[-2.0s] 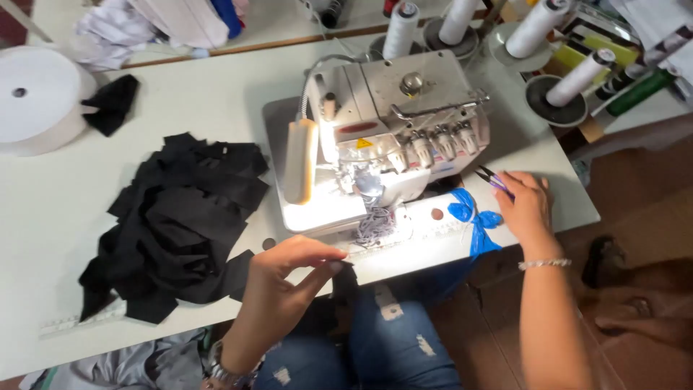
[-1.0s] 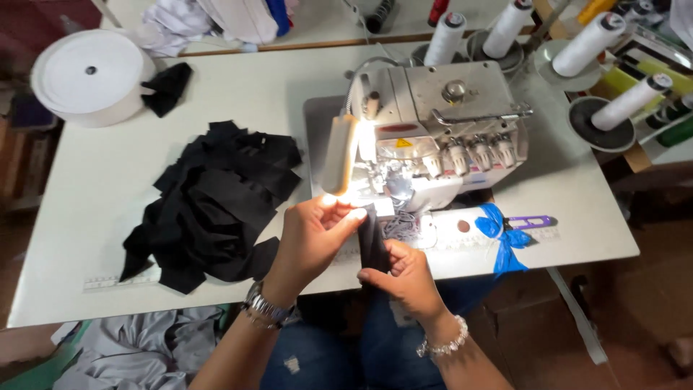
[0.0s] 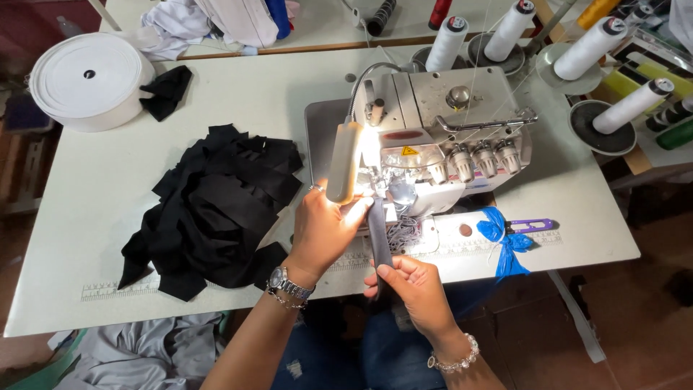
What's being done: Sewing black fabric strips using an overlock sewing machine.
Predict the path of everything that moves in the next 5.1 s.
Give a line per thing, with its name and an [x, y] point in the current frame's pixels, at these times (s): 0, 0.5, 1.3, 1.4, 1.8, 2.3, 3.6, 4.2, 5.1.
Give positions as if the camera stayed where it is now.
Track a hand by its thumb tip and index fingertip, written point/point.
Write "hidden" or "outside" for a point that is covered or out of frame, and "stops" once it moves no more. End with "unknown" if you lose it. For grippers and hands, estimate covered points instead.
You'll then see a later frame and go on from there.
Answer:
black fabric strip: [379, 241] [380, 242] [389, 237] [390, 238] [387, 231] [385, 255] [389, 240] [388, 237] [389, 245]
left hand: [365, 199]/[350, 211] [363, 197]/[365, 184] [379, 212]/[376, 202] [379, 209]/[373, 204] [372, 247]/[376, 238] [383, 306]/[399, 312] [397, 305]/[409, 305] [393, 295]/[386, 292] [399, 309]/[411, 318]
right hand: [379, 267]/[372, 268] [376, 271]/[372, 271] [386, 263]/[381, 262] [387, 260]/[382, 258] [387, 263]/[382, 256] [401, 257]/[385, 273] [383, 260]/[379, 261] [378, 253]/[375, 253] [385, 272]/[383, 276]

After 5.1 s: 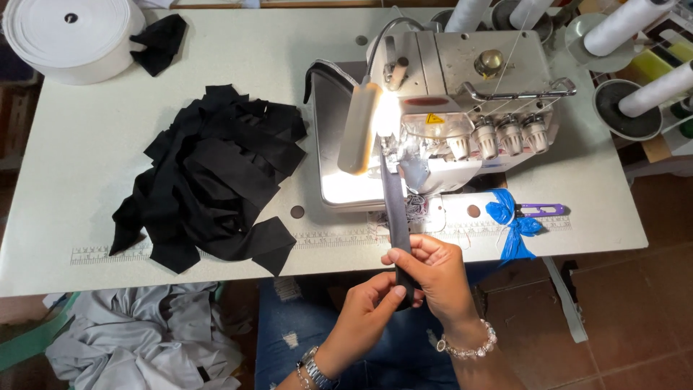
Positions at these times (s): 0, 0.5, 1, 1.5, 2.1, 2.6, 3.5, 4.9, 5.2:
left hand: [404, 288]/[416, 297] [400, 282]/[413, 278] [403, 286]/[401, 301] [405, 287]/[418, 282] [403, 281]/[413, 276] [407, 285]/[405, 289] [402, 285]/[418, 285] [404, 281]/[405, 277] [402, 287]/[419, 282]
right hand: [391, 250]/[389, 254] [391, 238]/[388, 236] [390, 252]/[387, 254] [393, 243]/[392, 244] [393, 237]/[390, 236] [396, 239]/[386, 247] [393, 235]/[390, 236] [395, 241]/[384, 248] [392, 242]/[385, 254]

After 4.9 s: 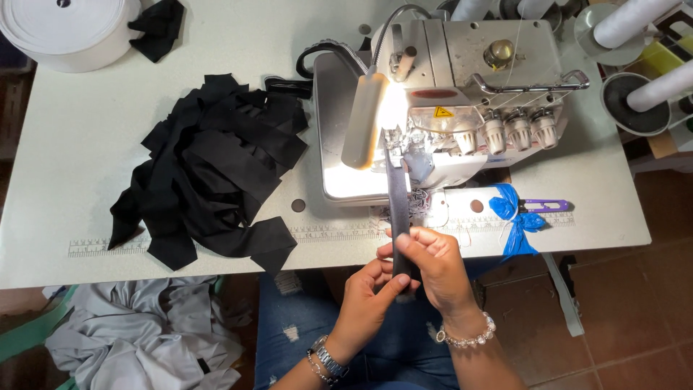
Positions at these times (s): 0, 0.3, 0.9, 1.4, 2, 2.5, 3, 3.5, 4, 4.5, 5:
left hand: [407, 278]/[407, 273] [404, 283]/[421, 278] [405, 278]/[420, 276] [404, 272]/[408, 268] [394, 263]/[407, 266] [406, 285]/[418, 285] [412, 286]/[421, 286] [407, 282]/[421, 280] [408, 282]/[415, 286] [401, 279]/[412, 282] [405, 284]/[411, 283]
right hand: [398, 237]/[387, 243] [395, 238]/[387, 249] [396, 235]/[390, 239] [395, 232]/[389, 238] [417, 208]/[385, 217] [397, 226]/[383, 223] [416, 217]/[387, 223] [397, 231]/[389, 220] [407, 220]/[390, 233] [397, 241]/[396, 248] [422, 231]/[394, 243]

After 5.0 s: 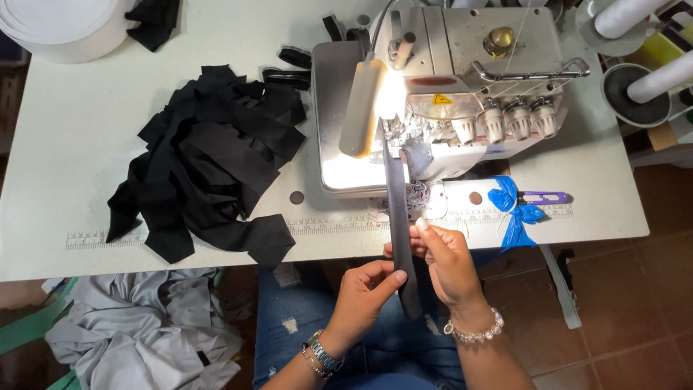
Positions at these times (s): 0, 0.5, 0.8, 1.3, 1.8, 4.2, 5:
black fabric strip: [398, 211] [400, 204] [400, 199] [400, 202] [403, 174] [291, 61] [291, 61]
left hand: [404, 274]/[409, 273] [409, 270]/[406, 263] [403, 247]/[402, 247] [400, 248]/[408, 244] [401, 236]/[402, 213] [218, 219]/[199, 210] [308, 321]/[304, 284]
right hand: [420, 221]/[392, 233] [397, 231]/[396, 227] [396, 220]/[396, 226] [400, 237]/[400, 222] [402, 223]/[398, 217] [617, 253]/[599, 222] [414, 267]/[411, 254]

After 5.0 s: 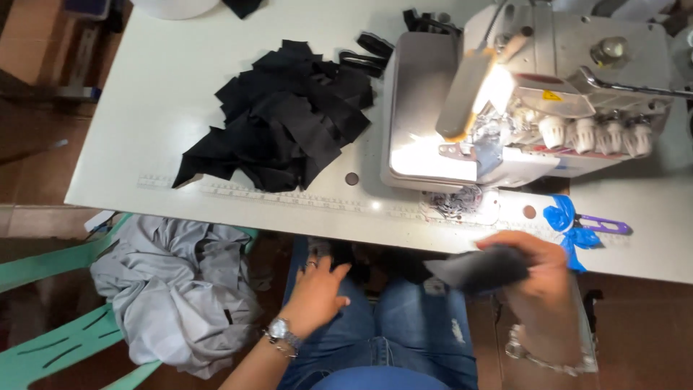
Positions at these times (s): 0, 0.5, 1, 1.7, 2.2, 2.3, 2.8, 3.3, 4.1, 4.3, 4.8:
black fabric strip: [471, 271] [441, 273] [440, 254] [440, 249] [456, 240] [457, 238] [462, 212] [468, 191] [475, 190] [476, 191] [464, 187]
left hand: [346, 300]/[347, 265] [438, 279]/[439, 260] [428, 257]/[430, 251] [431, 248]/[432, 239] [442, 243]/[453, 231] [460, 245]/[462, 208] [468, 184]/[465, 189] [469, 159]/[448, 168] [487, 169]/[478, 157] [486, 165]/[477, 153] [457, 229]/[449, 204]
right hand: [483, 260]/[480, 248] [436, 271]/[429, 251] [484, 251]/[452, 266] [447, 248]/[447, 237] [453, 242]/[453, 234] [459, 241]/[453, 234] [450, 231]/[441, 232] [453, 219]/[463, 234] [460, 213]/[460, 217] [465, 210]/[461, 213] [464, 204]/[466, 200]

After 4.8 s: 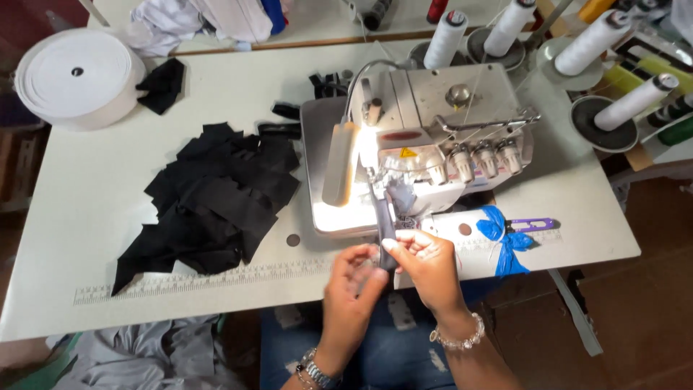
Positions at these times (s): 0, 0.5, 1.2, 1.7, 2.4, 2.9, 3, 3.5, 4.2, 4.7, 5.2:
black fabric strip: [386, 227] [382, 245] [387, 240] stops
left hand: [381, 274]/[370, 251] [386, 299]/[393, 291] [394, 294]/[408, 304] [394, 294]/[409, 300] [396, 299]/[406, 294] [396, 299]/[413, 294] [396, 299]/[410, 294] [399, 299]/[407, 301] [395, 298]/[410, 296] [400, 301]/[412, 298] [394, 299]/[409, 294]
right hand: [388, 244]/[391, 239] [405, 252]/[389, 254] [382, 261]/[379, 260] [382, 248]/[377, 251] [379, 254]/[378, 254] [382, 252]/[378, 247] [381, 250]/[379, 255] [386, 254]/[379, 262] [380, 253]/[378, 253] stops

